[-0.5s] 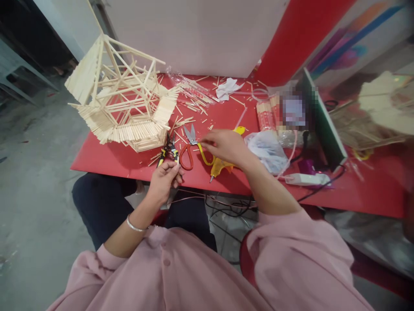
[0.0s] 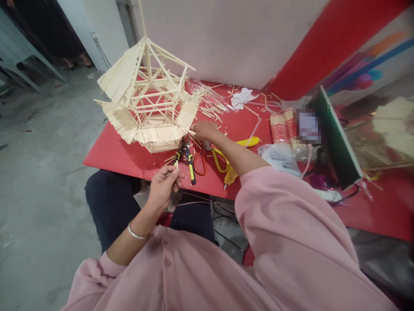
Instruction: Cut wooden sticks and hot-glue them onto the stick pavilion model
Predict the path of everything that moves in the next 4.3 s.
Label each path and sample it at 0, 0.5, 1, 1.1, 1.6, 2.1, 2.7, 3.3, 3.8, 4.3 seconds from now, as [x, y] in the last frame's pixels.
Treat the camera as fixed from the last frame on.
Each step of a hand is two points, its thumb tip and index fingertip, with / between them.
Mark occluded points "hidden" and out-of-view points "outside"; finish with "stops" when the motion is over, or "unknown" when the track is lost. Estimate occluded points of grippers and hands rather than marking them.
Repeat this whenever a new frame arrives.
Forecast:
short wooden stick: [177, 165] [171, 168] [164, 165] [167, 168] [174, 182] [172, 182] [171, 181] [172, 182] [174, 181] [160, 173]
short wooden stick: hidden hidden [199, 129] [199, 152] [181, 181] [175, 180] [173, 181] [175, 181] [177, 181] hidden
left hand: [181, 169]/[178, 173] [173, 171]/[171, 175] [167, 171]/[166, 173] [169, 173]/[168, 174] [176, 189]/[177, 187] [173, 189]/[174, 187] [173, 186]/[174, 186] [175, 188]/[175, 187] [176, 188]/[176, 188] [164, 176]/[162, 179]
right hand: [193, 137]/[194, 131] [192, 134]/[193, 130] [201, 135]/[200, 136] [199, 149]/[198, 150] [177, 186]/[180, 172] [172, 185]/[175, 171] [171, 185]/[175, 172] [172, 184]/[176, 172] [174, 186]/[177, 175] [198, 152]/[197, 152]

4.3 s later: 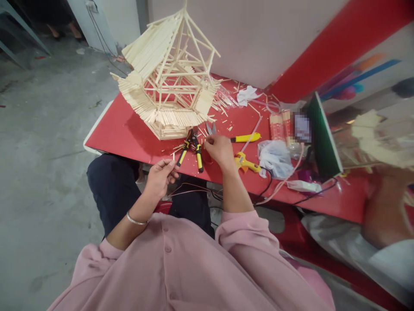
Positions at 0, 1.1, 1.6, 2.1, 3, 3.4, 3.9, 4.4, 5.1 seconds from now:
short wooden stick: [173, 158] [163, 151] [177, 151] [177, 152] [176, 149] [191, 154] [192, 166] [190, 166] [169, 148]
short wooden stick: hidden hidden hidden hidden hidden [232, 130] [197, 164] [192, 165] [203, 160]
left hand: [178, 161]/[174, 165] [167, 154]/[163, 157] [180, 156]/[176, 157] [182, 156]/[177, 157] [180, 152]/[175, 155] [196, 160]/[190, 162] [198, 172]/[192, 172] [194, 172]/[189, 172] [171, 152]/[168, 152]
right hand: [208, 142]/[205, 142] [188, 142]/[184, 141] [206, 147]/[207, 142] [206, 142]/[203, 137] unknown

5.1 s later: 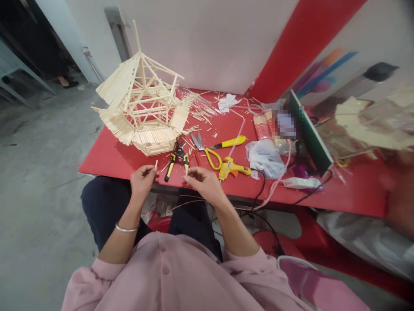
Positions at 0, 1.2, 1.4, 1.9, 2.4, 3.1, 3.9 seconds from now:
short wooden stick: [156, 164] [160, 163] [163, 164] [169, 167] [169, 179] [168, 179] [163, 168]
short wooden stick: hidden hidden hidden [193, 145] [172, 176] [170, 178] [187, 165]
left hand: [158, 167]/[156, 168] [163, 165]/[161, 167] [165, 167]/[163, 169] [173, 171]/[172, 173] [173, 186]/[173, 185] [170, 184]/[171, 185] [164, 173]/[165, 176]
right hand: [185, 177]/[186, 176] [197, 126]/[197, 126] [195, 127]/[195, 126] [189, 146]/[190, 150] [171, 182]/[171, 185] [167, 182]/[168, 184] [182, 170]/[184, 175]

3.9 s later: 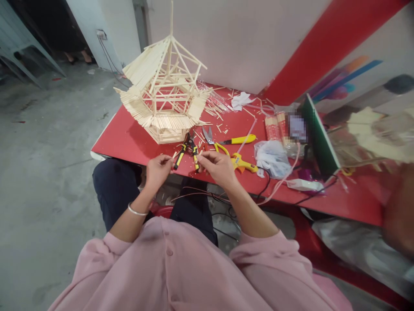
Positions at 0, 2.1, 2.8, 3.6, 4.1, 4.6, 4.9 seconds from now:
yellow hot glue gun: [241, 163] [258, 132] [211, 71] [200, 61] [187, 57] stops
short wooden stick: [174, 155] [148, 97] [151, 95] [150, 93] [142, 96] stops
left hand: [175, 161]/[175, 163] [149, 97]/[144, 97] [147, 93]/[142, 92] [148, 93]/[144, 91] [142, 100]/[137, 99] stops
right hand: [195, 158]/[195, 163] [250, 147]/[252, 147] [191, 97]/[217, 87] [189, 85]/[214, 62] [187, 79]/[204, 57] [191, 80]/[208, 57] [193, 79]/[209, 58]

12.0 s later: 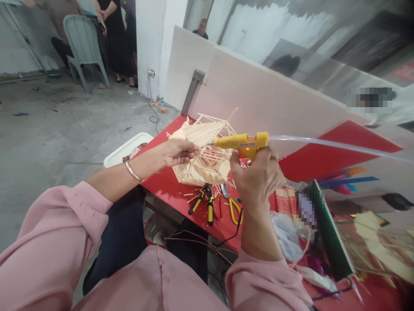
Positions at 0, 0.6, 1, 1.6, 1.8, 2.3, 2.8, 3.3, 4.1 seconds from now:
right hand: [235, 152]/[257, 144] [236, 152]/[257, 144] [234, 152]/[256, 145] [233, 153]/[251, 145] [233, 153]/[251, 145] [234, 154]/[249, 146] stops

